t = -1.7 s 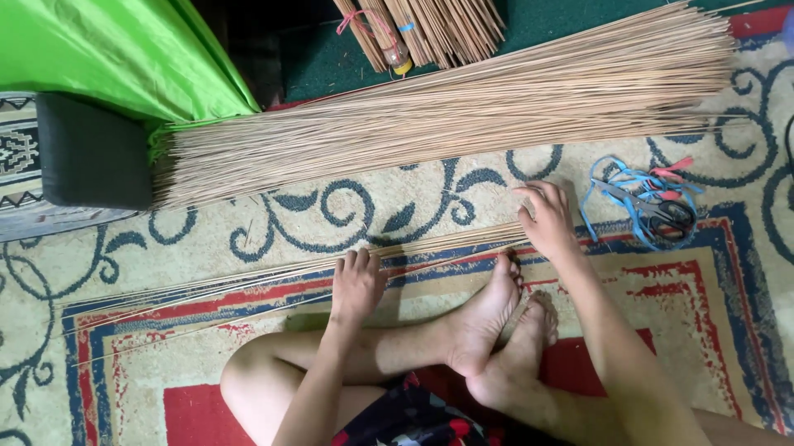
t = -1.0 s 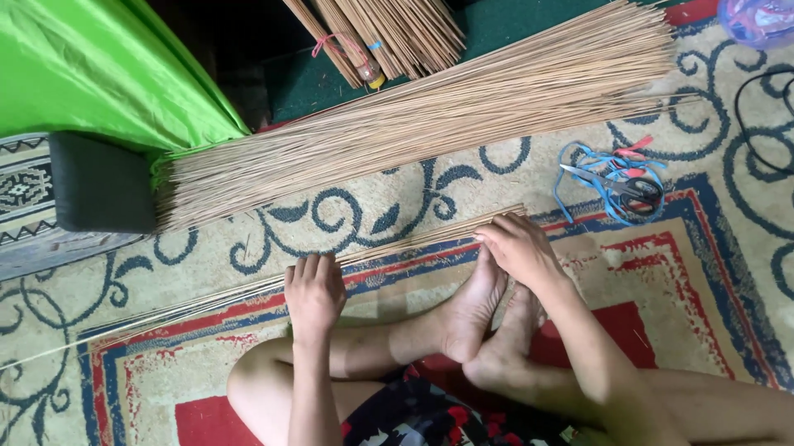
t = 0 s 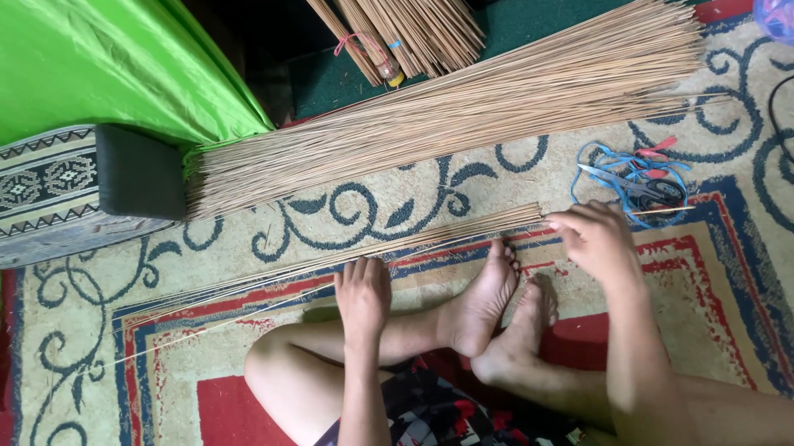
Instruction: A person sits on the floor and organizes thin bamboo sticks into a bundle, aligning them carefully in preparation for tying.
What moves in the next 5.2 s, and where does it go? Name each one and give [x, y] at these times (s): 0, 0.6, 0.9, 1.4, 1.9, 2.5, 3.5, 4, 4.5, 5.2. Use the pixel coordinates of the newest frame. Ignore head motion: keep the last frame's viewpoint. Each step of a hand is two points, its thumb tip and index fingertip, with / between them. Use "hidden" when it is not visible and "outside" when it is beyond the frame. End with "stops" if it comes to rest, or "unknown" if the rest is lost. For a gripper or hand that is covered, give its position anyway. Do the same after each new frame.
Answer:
thin bamboo stick: [391, 265] [442, 254] [443, 252] [455, 247] [456, 246] [431, 252] [442, 262] [443, 265] [437, 261] [433, 257]
left hand: [379, 266]/[382, 269] [391, 268]/[393, 275] [425, 257]/[426, 265] [414, 258]/[415, 265] [412, 258]/[412, 263] [429, 256]/[429, 260] [441, 262]/[438, 267] [448, 262]/[447, 267] [430, 261]/[429, 267] [419, 260]/[415, 266]
right hand: [554, 223]/[542, 219] [515, 232]/[523, 236] [488, 243]/[492, 242] [493, 236]/[500, 234] [494, 234]/[505, 235] [480, 242]/[488, 241] [490, 248]/[495, 246] [486, 252]/[494, 248] [485, 248]/[489, 243] [496, 243]/[496, 240]

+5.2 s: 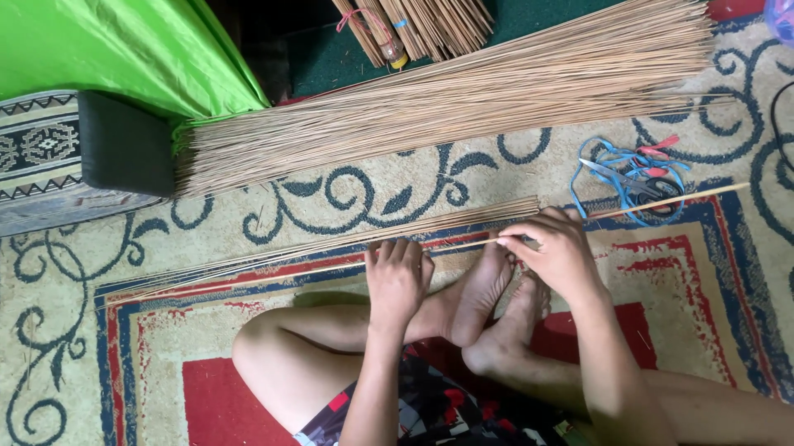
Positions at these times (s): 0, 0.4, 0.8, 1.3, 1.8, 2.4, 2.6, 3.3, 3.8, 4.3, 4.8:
thin bamboo stick: [437, 249] [458, 254] [483, 246] [498, 247] [491, 256] [484, 255] [465, 256] [498, 256] [469, 260] [404, 264] [340, 282]
left hand: [423, 252]/[418, 258] [428, 257]/[420, 264] [385, 267]/[386, 272] [385, 265]/[386, 270] [390, 266]/[392, 271] [365, 276]/[349, 287] [363, 273]/[346, 288] [424, 277]/[414, 286] [386, 270]/[385, 275] [395, 272]/[396, 277] [373, 274]/[371, 279]
right hand: [502, 237]/[503, 234] [488, 255]/[485, 248] [517, 250]/[521, 247] [526, 261]/[523, 254] [517, 263]/[510, 259] [512, 262]/[511, 256] [501, 257]/[501, 251] [462, 269]/[459, 267] [505, 245]/[506, 242] [497, 247]/[496, 244] [535, 244]/[543, 245]

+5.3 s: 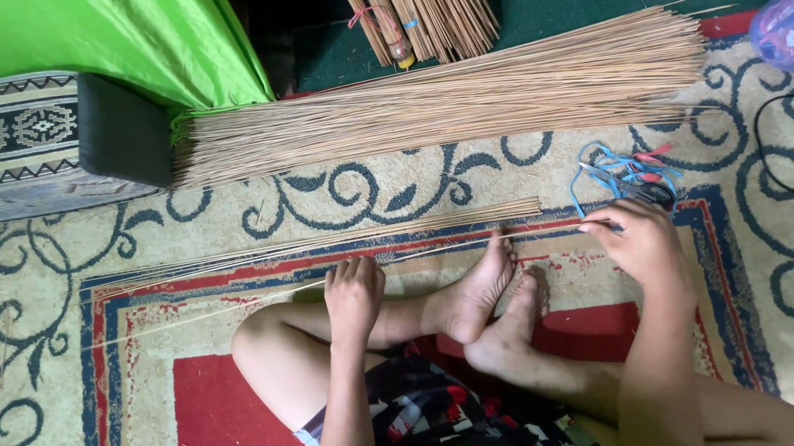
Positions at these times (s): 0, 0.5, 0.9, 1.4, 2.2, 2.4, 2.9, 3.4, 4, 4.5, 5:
thin bamboo stick: [360, 269] [409, 253] [375, 273] [372, 282] [474, 240] [475, 245] [504, 249] [513, 248] [517, 254] [477, 252] [474, 246]
left hand: [370, 268]/[370, 268] [365, 266]/[366, 271] [414, 263]/[415, 268] [426, 267]/[425, 272] [355, 266]/[353, 273] [383, 266]/[383, 272] [382, 266]/[380, 273] [377, 271]/[372, 281] [395, 276]/[390, 282] [387, 276]/[385, 281] [376, 270]/[374, 274]
right hand: [587, 228]/[587, 216] [538, 236]/[539, 231] [501, 247]/[500, 243] [487, 252]/[488, 245] [523, 237]/[524, 231] [499, 244]/[496, 240] [494, 251]/[488, 246] [512, 255]/[504, 248] [479, 266]/[474, 258] [488, 250]/[489, 245] [521, 238]/[517, 233]

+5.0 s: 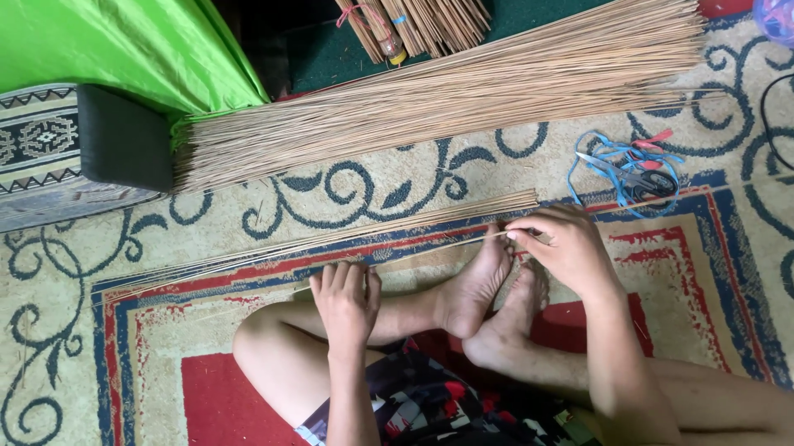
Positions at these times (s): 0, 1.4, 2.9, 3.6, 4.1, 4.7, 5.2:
thin bamboo stick: [465, 242] [302, 310] [379, 269] [470, 253] [501, 246] [327, 292] [302, 275]
left hand: [369, 268]/[367, 272] [407, 274]/[404, 280] [378, 272]/[379, 276] [382, 275]/[376, 284] [410, 276]/[405, 285] [395, 274]/[390, 280] [386, 258]/[383, 264]
right hand: [512, 232]/[508, 227] [460, 259]/[458, 253] [500, 239]/[494, 235] [475, 252]/[472, 250] [468, 257]/[464, 255] [460, 255]/[457, 255] [476, 234]/[477, 232]

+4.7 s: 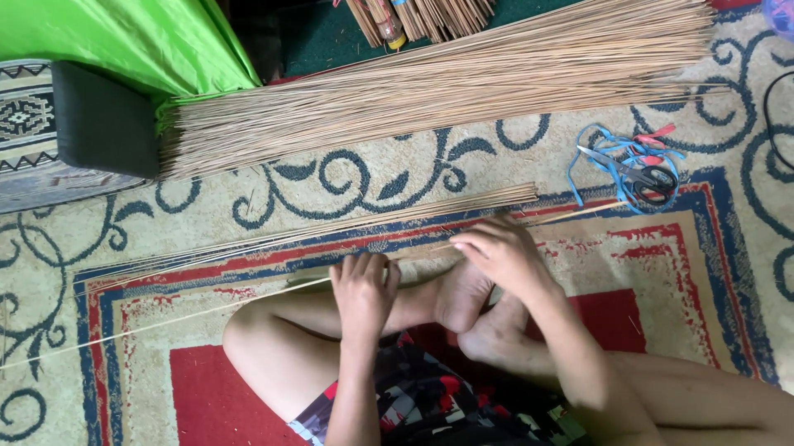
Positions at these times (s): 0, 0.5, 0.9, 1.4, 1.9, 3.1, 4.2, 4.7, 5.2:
thin bamboo stick: [320, 281] [294, 263] [301, 232] [309, 226] hidden hidden hidden hidden hidden
thin bamboo stick: hidden hidden hidden hidden hidden hidden [320, 234] [321, 224] [388, 225]
left hand: [391, 262]/[385, 268] [381, 246]/[378, 251] [332, 222]/[333, 225] [365, 214]/[362, 215] [366, 217]/[364, 216] [370, 223]/[363, 220] [368, 221]/[367, 221] [380, 216]/[373, 213] [381, 232]/[379, 233]
right hand: [458, 244]/[455, 243] [474, 221]/[475, 219] [513, 184]/[513, 182] [536, 187]/[532, 180] [542, 191]/[531, 180] [538, 195]/[534, 182] [518, 192]/[511, 179] [484, 203]/[482, 200] [484, 209]/[485, 209]

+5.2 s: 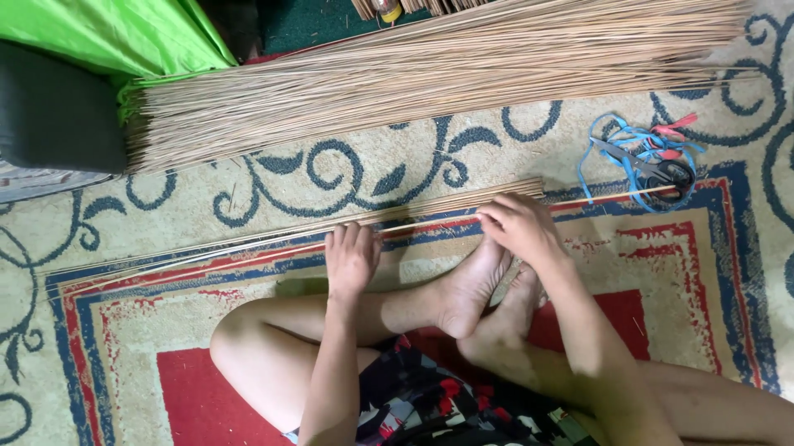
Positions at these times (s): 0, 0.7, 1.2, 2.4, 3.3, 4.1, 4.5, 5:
thin bamboo stick: [378, 232] [470, 208] [471, 219] [464, 214] [468, 215] stops
left hand: [372, 238]/[369, 238] [354, 239]/[350, 243] [367, 239]/[366, 239] [381, 243]/[388, 243] [352, 244]/[365, 241] [347, 237]/[345, 233] [405, 242]/[421, 236] [448, 228]/[456, 241]
right hand: [482, 216]/[483, 216] [516, 211]/[515, 213] [500, 221]/[499, 221] [508, 215]/[503, 214] [510, 216]/[506, 213] [502, 220]/[490, 216] stops

